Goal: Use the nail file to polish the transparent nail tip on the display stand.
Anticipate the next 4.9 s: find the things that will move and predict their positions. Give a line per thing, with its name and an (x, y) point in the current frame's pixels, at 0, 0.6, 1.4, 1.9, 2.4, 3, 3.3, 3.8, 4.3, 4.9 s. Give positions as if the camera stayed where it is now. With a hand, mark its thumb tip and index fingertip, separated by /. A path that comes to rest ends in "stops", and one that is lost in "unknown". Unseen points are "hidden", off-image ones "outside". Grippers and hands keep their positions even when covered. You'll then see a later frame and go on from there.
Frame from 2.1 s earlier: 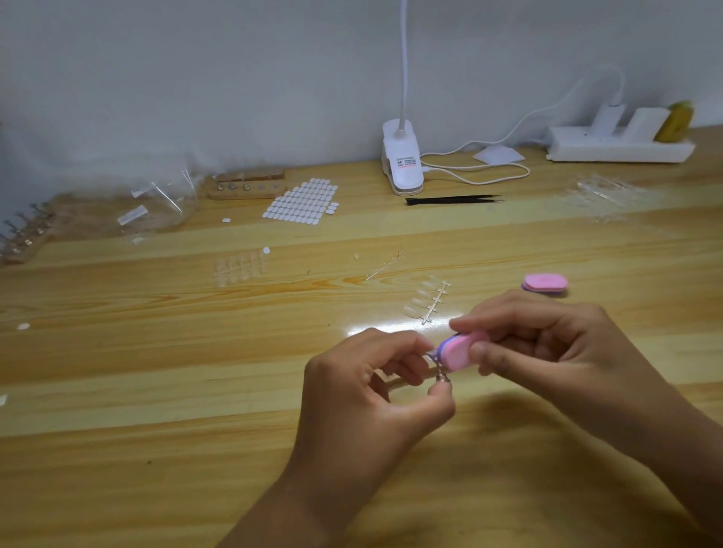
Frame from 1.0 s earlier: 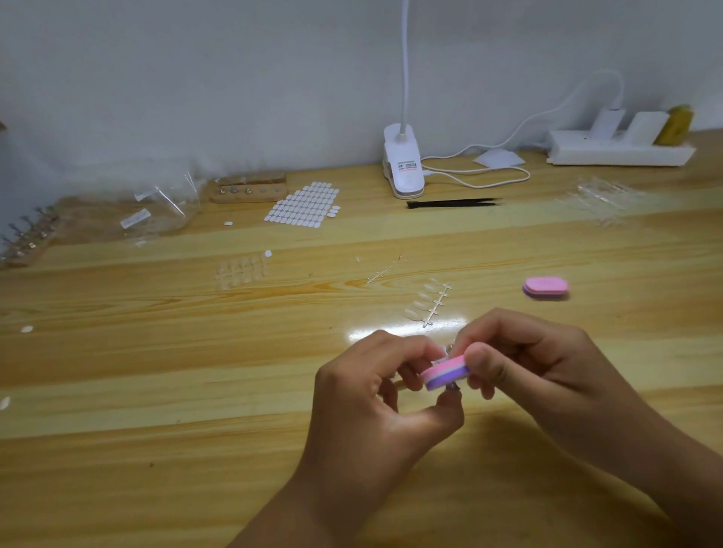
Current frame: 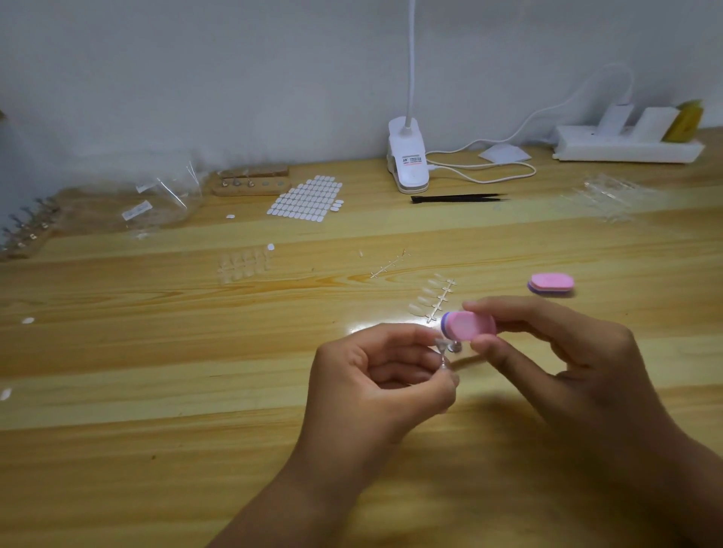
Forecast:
pink and purple nail buffer: (467, 325) (466, 321) (480, 316) (457, 348) (459, 333) (452, 345) (454, 341) (491, 311) (499, 299) (502, 284)
metal holder peg with clear nail tip: (444, 355) (441, 351) (453, 350) (457, 354) (460, 359) (461, 353) (462, 350) (463, 345) (448, 329) (419, 308)
left hand: (462, 386)/(454, 345) (460, 379)/(450, 337) (474, 379)/(461, 334) (473, 388)/(469, 350) (471, 373)/(466, 322) (474, 373)/(469, 334) (471, 375)/(466, 332) (473, 373)/(468, 332) (450, 342)/(465, 321) (429, 330)/(434, 300)
right hand: (476, 342)/(469, 309) (473, 336)/(470, 309) (497, 324)/(482, 295) (476, 346)/(456, 321) (475, 332)/(461, 304) (473, 338)/(458, 314) (477, 335)/(460, 310) (499, 322)/(488, 295) (513, 311)/(505, 285) (513, 288)/(511, 271)

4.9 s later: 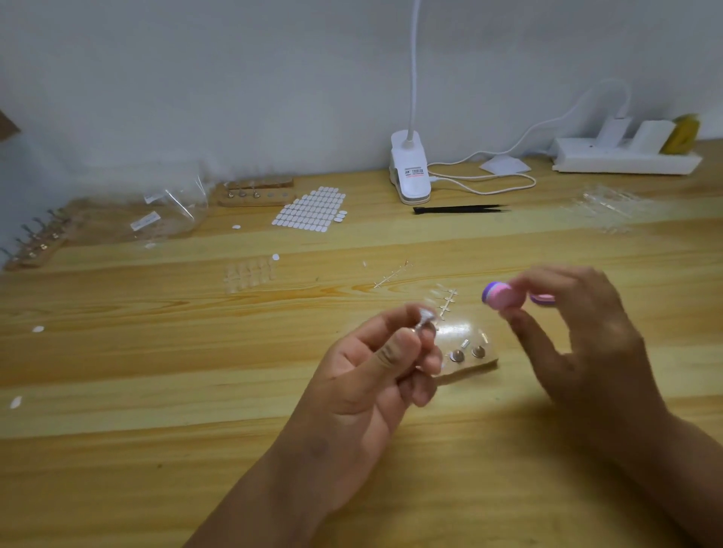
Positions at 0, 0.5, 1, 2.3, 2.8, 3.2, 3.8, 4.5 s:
pink and purple nail buffer: (503, 296) (516, 321) (516, 323) (516, 323) (516, 323) hidden hidden (515, 321)
metal holder peg with clear nail tip: (423, 321) (442, 345) (441, 359) stops
metal holder peg with clear nail tip: (458, 354) (458, 354) (458, 354) (465, 364) (479, 332) (495, 323) (482, 347) (460, 369)
left hand: (432, 341)/(437, 311) (442, 349)/(457, 351) (449, 362)/(454, 360) (446, 363)/(445, 360) (448, 363)/(444, 362) (465, 366)/(456, 327) (482, 363)/(468, 339) (460, 388)/(447, 347)
right hand: (514, 299)/(512, 283) (498, 327)/(493, 307) (470, 357)/(470, 339) (462, 343)/(470, 354) (473, 337)/(481, 340) (509, 325)/(490, 328) (488, 359)/(474, 366) (512, 337)/(499, 322)

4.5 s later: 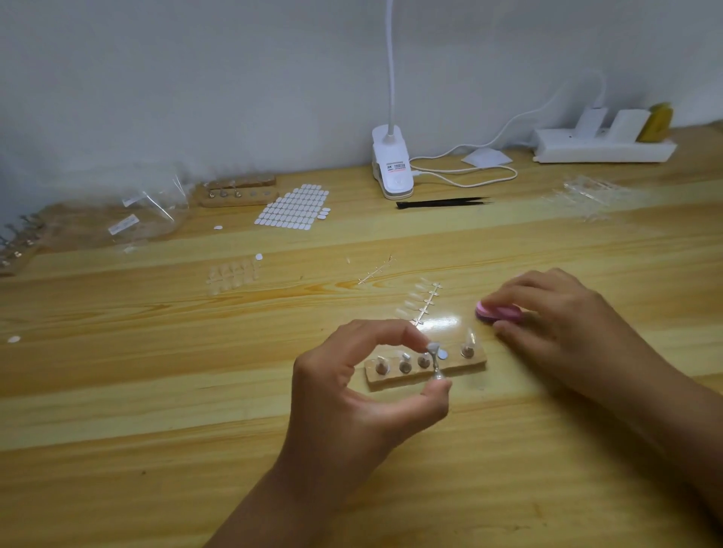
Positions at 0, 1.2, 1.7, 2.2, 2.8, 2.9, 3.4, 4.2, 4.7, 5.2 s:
pink and purple nail buffer: (498, 312) (454, 330) (441, 343) (427, 352) (425, 355) (425, 360) (434, 346) (464, 320) (468, 324) (461, 331)
metal holder peg with clear nail tip: (435, 362) (427, 352) (432, 362) (435, 370) (427, 374) (428, 374) (428, 372) (433, 345) (430, 334) (437, 338)
left hand: (442, 380)/(427, 340) (451, 378)/(430, 331) (452, 381)/(436, 336) (454, 383)/(440, 338) (447, 382)/(439, 342) (446, 382)/(439, 345) (452, 382)/(437, 341) (447, 371)/(445, 330) (424, 348)/(435, 331) (429, 352)/(441, 340)
right hand: (495, 328)/(482, 314) (469, 331)/(448, 316) (461, 340)/(440, 326) (455, 345)/(430, 328) (459, 350)/(426, 326) (464, 353)/(427, 333) (457, 343)/(431, 325) (475, 326)/(464, 301) (479, 327)/(471, 303) (471, 333)/(466, 313)

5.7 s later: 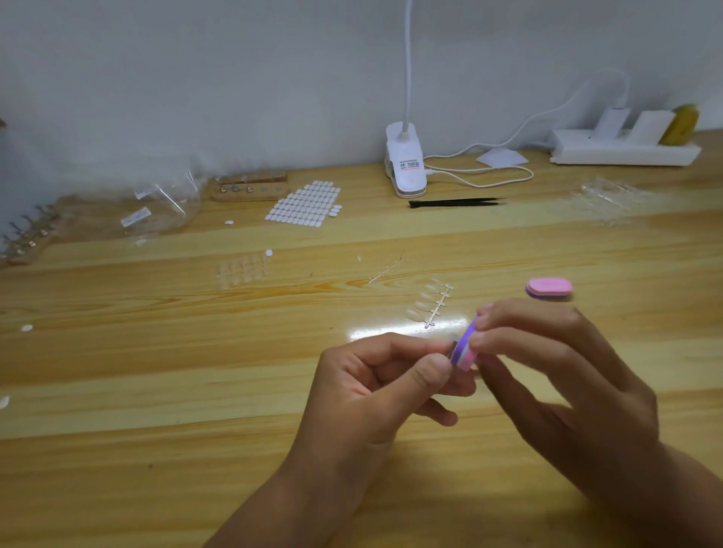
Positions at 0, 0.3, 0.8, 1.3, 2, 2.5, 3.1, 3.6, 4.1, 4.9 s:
pink and purple nail buffer: (465, 346) (466, 341) (452, 367) (458, 355) (466, 353) (456, 362) (455, 356) (440, 371) (457, 357) (468, 344)
metal holder peg with clear nail tip: (451, 349) (448, 352) (440, 349) (441, 347) (442, 350) (434, 339) (435, 337) (439, 343) stops
left hand: (449, 359)/(458, 352) (434, 356)/(455, 360) (437, 342)/(457, 375) (440, 347)/(457, 375) (443, 352)/(462, 366) (444, 344)/(454, 359) (453, 352)/(461, 349) (445, 355)/(458, 349) (444, 352)/(460, 343) (439, 349)/(453, 351)
right hand: (479, 348)/(470, 338) (482, 340)/(468, 335) (474, 359)/(460, 343) (478, 352)/(467, 338) (473, 353)/(472, 321) (473, 364)/(455, 331) (462, 359)/(457, 335) (454, 368)/(444, 342) (464, 360)/(456, 336) (475, 346)/(463, 329)

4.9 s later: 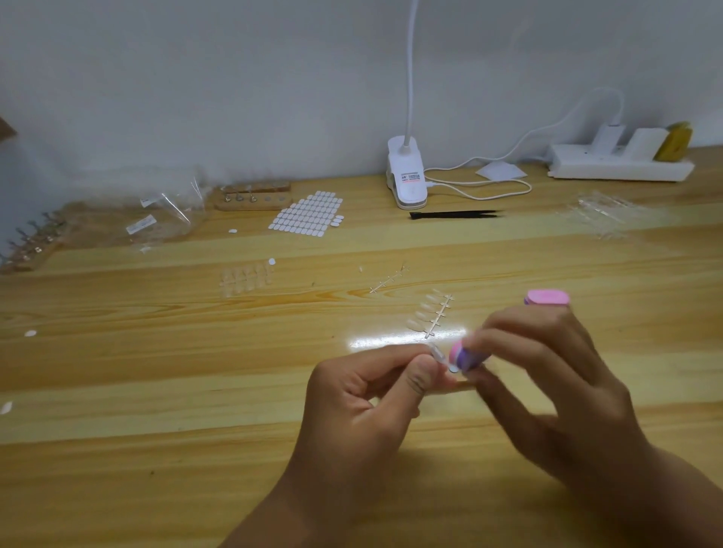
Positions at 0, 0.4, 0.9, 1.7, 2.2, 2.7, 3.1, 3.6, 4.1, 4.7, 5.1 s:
pink and purple nail buffer: (468, 355) (476, 345) (459, 376) (473, 368) (515, 318) (453, 367) (487, 327) (488, 369) (523, 361) (551, 349) (526, 384)
metal holder peg with clear nail tip: (436, 355) (435, 357) (441, 367) (441, 371) (449, 364) (448, 369) (448, 373) (450, 366) (463, 359) (454, 365) (454, 365)
metal holder peg with clear nail tip: hidden hidden hidden hidden (481, 363) (481, 363) (481, 363) hidden hidden (487, 355) (457, 391)
left hand: (439, 360)/(453, 362) (437, 359)/(451, 366) (436, 363)/(457, 398) (440, 368)/(435, 414) (438, 362)/(457, 384) (438, 374)/(452, 375) (438, 369)/(450, 374) (455, 381)/(454, 368) (439, 386)/(423, 336) (420, 383)/(422, 356) (465, 397)/(464, 359)
right hand: (475, 357)/(463, 340) (478, 353)/(470, 337) (472, 375)/(466, 349) (484, 368)/(471, 338) (510, 323)/(502, 312) (471, 359)/(449, 335) (492, 330)/(479, 305) (453, 389)/(444, 352) (469, 366)/(464, 355) (489, 362)/(487, 343) (473, 406)/(450, 384)

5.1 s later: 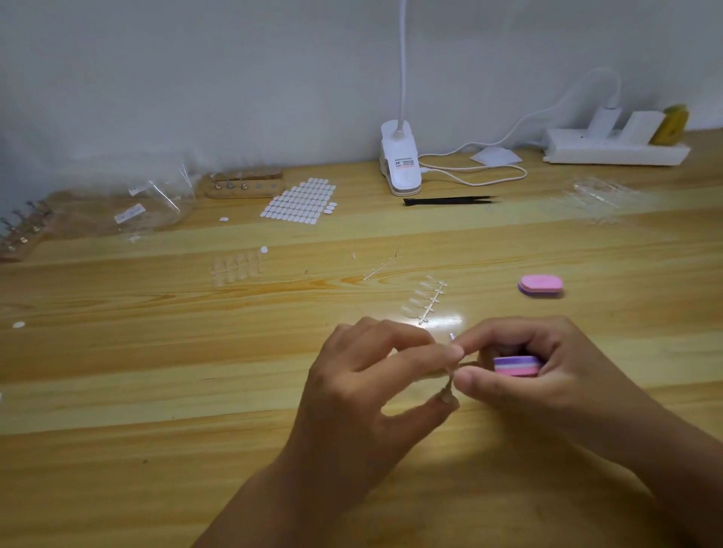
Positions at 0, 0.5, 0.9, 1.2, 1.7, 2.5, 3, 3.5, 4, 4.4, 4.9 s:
pink and purple nail buffer: (517, 366) (445, 368) (434, 366) (439, 361) (424, 373) (457, 334) (458, 342) (457, 358) (481, 304) (473, 320) (445, 355)
metal holder peg with clear nail tip: (450, 375) (442, 382) (436, 387) (436, 383) (433, 373) (429, 356) (441, 361) (446, 378) (435, 351) (416, 329) (426, 337)
left hand: (457, 381)/(456, 343) (448, 383)/(427, 361) (448, 386)/(429, 363) (450, 388)/(431, 361) (447, 384)/(429, 363) (447, 374)/(438, 325) (467, 388)/(457, 325) (477, 402)/(466, 338) (460, 380)/(449, 321) (413, 341)/(435, 335) (436, 349)/(449, 343)
right hand: (464, 389)/(442, 368) (446, 367)/(414, 341) (456, 361)/(433, 330) (461, 361)/(437, 332) (448, 366)/(427, 335) (475, 336)/(464, 306) (471, 346)/(465, 318) (472, 348)/(473, 311) (488, 316)/(492, 287) (480, 328)/(474, 302) (462, 347)/(446, 327)

